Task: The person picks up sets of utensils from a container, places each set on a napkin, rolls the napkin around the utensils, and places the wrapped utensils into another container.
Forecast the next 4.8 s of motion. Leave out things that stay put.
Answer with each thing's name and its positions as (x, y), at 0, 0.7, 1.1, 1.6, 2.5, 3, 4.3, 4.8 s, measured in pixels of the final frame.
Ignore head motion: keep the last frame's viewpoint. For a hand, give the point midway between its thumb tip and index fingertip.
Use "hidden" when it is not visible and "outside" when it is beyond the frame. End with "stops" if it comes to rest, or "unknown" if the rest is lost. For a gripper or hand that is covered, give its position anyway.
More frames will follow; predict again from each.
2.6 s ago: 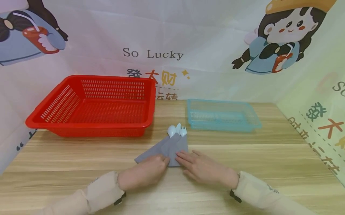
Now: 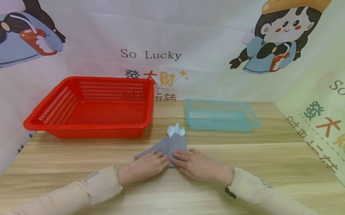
left hand: (159, 159) (162, 159) (163, 158) (169, 155) (174, 147) (172, 149) (165, 156) (167, 160)

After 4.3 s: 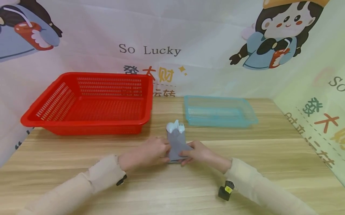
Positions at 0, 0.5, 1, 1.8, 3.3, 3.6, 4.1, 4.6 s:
left hand: (164, 152) (167, 156) (169, 158) (168, 161) (169, 146) (169, 142) (170, 150) (169, 148)

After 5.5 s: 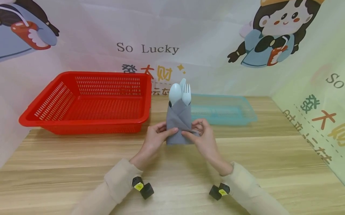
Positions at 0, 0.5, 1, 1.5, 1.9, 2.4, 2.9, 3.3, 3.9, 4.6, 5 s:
gray napkin with white plastic utensils: (179, 117) (180, 115) (177, 113) (171, 107) (171, 108) (171, 108) (171, 107) (172, 108) (169, 107) (173, 108) (173, 108)
right hand: (181, 127) (178, 126) (178, 124) (178, 127) (179, 128) (179, 128) (178, 127) (179, 129) (176, 121) (177, 121) (180, 119)

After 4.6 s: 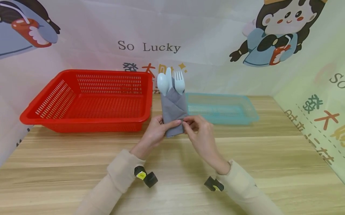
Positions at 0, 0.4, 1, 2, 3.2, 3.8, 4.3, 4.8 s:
right hand: (179, 121) (181, 118) (182, 118) (180, 120) (177, 129) (179, 122) (179, 119) (177, 125)

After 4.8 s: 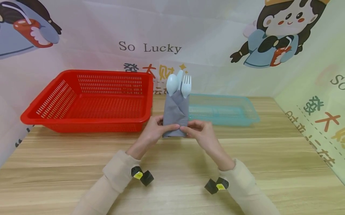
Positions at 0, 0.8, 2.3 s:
gray napkin with white plastic utensils: (177, 109) (175, 109) (144, 91)
left hand: (173, 121) (172, 122) (142, 102)
right hand: (177, 126) (175, 132) (170, 107)

